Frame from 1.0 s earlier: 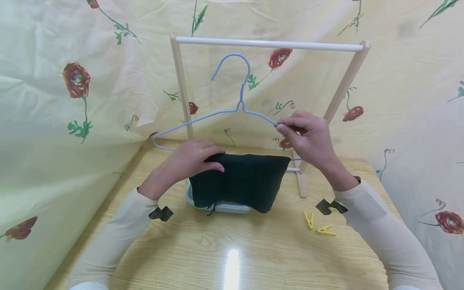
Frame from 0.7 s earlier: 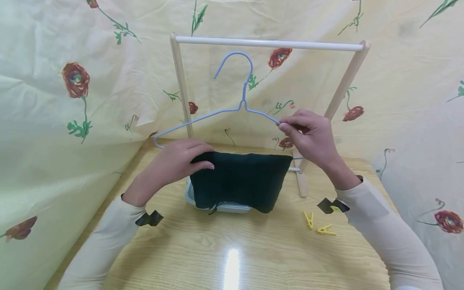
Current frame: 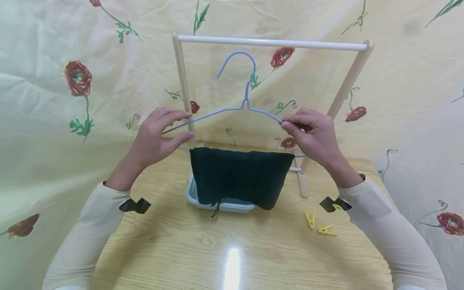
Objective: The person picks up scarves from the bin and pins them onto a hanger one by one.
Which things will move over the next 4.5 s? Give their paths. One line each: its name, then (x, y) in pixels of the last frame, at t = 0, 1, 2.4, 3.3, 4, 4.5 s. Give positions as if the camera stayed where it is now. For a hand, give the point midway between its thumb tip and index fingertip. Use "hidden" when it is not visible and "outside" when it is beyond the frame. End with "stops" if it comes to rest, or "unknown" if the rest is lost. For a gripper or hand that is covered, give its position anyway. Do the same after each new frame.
blue wire hanger: (246, 104) (246, 102) (237, 90) (238, 92) (242, 96) (239, 96)
dark green scarf: (241, 177) (240, 176) (232, 164) (233, 168) stops
left hand: (199, 126) (199, 126) (187, 115) (187, 115) stops
right hand: (290, 124) (290, 121) (332, 125) (346, 189) (337, 221) (334, 229)

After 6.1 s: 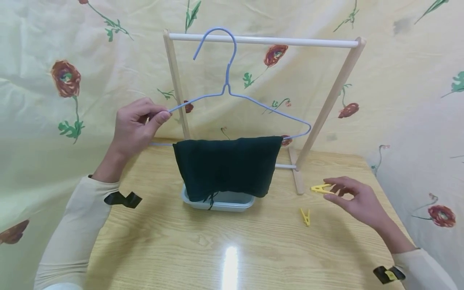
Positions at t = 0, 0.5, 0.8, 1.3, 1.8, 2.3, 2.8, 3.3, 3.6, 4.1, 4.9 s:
yellow clothespin: (321, 189) (314, 165) (304, 150) (284, 131) (256, 123) (214, 123) (194, 130) (187, 136) (185, 139) (184, 136) (179, 135)
right hand: (333, 190) (327, 166) (317, 151) (298, 131) (266, 117) (222, 120) (199, 123) (191, 129) (188, 133) (186, 132) (212, 129)

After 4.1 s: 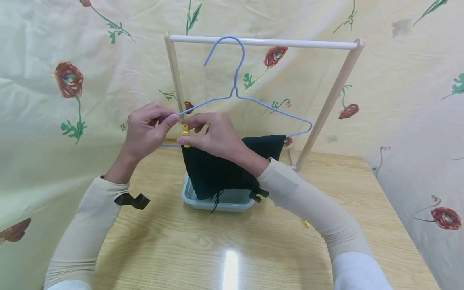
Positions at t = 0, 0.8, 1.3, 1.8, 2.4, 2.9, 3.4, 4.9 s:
blue wire hanger: (235, 92) (229, 91) (227, 92) (227, 93) (227, 93) (226, 93) (225, 96) (223, 97)
yellow clothespin: (186, 135) (181, 134) (179, 134) (180, 135) (180, 135) (179, 135) (179, 137) (176, 138)
yellow clothespin: (307, 224) (307, 224) (307, 224) (307, 224) (307, 224) (307, 224) (307, 224) (309, 192)
right hand: (187, 132) (214, 128) (257, 137) (289, 162) (310, 191) (315, 205) (314, 211) (317, 195)

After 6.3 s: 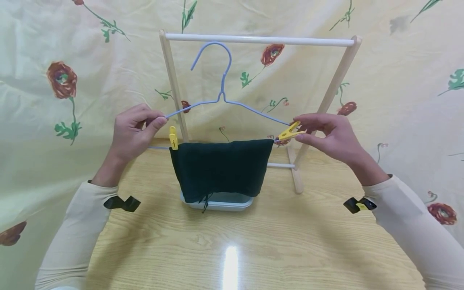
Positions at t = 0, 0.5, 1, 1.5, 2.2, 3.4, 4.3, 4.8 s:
yellow clothespin: (290, 132) (282, 131) (279, 136) (277, 139) (274, 138) (273, 139) (275, 139) (278, 140)
right hand: (305, 130) (295, 130) (293, 133) (288, 137) (286, 139) (281, 116) (275, 121) (279, 119)

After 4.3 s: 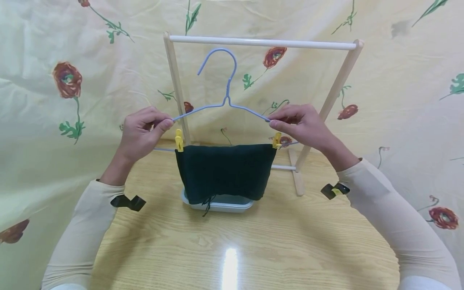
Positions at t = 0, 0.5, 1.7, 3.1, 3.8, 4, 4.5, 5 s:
blue wire hanger: (228, 101) (230, 99) (251, 72) (297, 49) (287, 36) (281, 41) (273, 52) (269, 65)
dark green scarf: (225, 172) (228, 174) (244, 160) (281, 142) (274, 125) (269, 127) (263, 129) (262, 137)
yellow clothespin: (179, 140) (181, 140) (193, 119) (238, 93) (235, 77) (230, 80) (228, 85) (229, 95)
yellow clothespin: (277, 140) (280, 142) (304, 127) (345, 115) (329, 99) (320, 102) (309, 109) (303, 118)
left hand: (179, 123) (183, 122) (161, 94) (191, 110) stops
right hand: (277, 123) (281, 121) (308, 100) (353, 84) (337, 69) (329, 73) (318, 82) (311, 93)

